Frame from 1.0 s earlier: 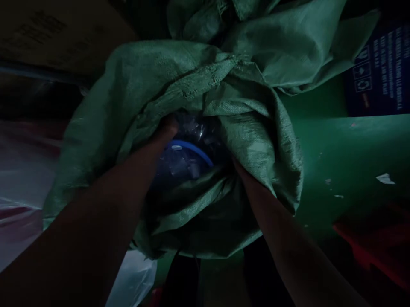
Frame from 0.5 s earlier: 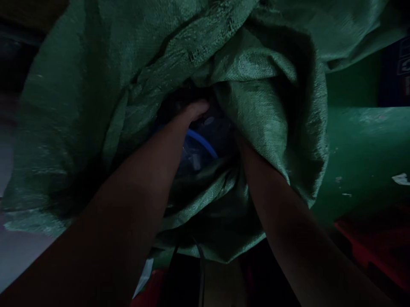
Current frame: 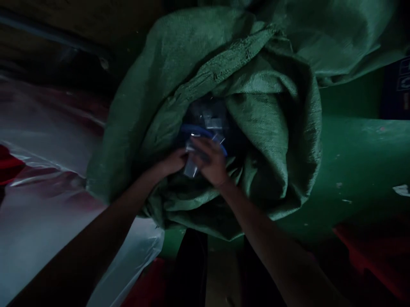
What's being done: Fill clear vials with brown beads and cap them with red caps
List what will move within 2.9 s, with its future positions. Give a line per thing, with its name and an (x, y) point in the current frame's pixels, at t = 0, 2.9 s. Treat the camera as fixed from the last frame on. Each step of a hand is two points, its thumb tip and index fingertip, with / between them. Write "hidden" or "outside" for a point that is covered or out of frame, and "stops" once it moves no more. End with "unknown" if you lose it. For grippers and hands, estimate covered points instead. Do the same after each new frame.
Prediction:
blue plastic basket: (201, 149) (208, 156)
left hand: (192, 158)/(197, 154) (174, 203)/(179, 184)
right hand: (194, 152)/(193, 139) (215, 157)/(213, 154)

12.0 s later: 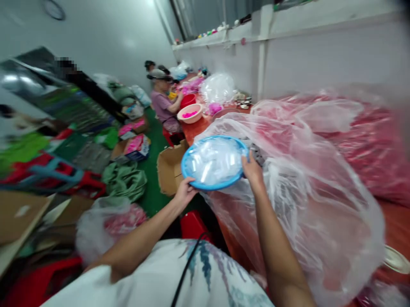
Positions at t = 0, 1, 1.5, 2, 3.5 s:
blue plastic basket: (215, 163) (175, 139) (187, 141) (203, 143) (204, 146)
large clear plastic bag of bead-filled vials: (282, 192) (282, 192) (238, 161) (233, 162) (223, 152)
left hand: (195, 181)/(187, 186) (159, 150)/(153, 154) (174, 143)/(172, 144) (187, 140)/(185, 141) unknown
right hand: (243, 157)/(248, 153) (217, 153)/(225, 146) (207, 158)/(205, 151) (206, 161)/(207, 156) (223, 122)/(225, 122)

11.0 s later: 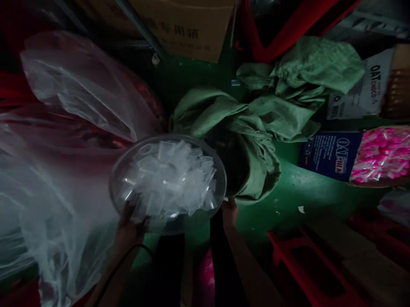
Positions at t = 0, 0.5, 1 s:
green woven sack of clear vials: (231, 145) (221, 147) (194, 165)
right hand: (224, 202)/(222, 198) (186, 180)/(185, 172) (194, 216)/(196, 200)

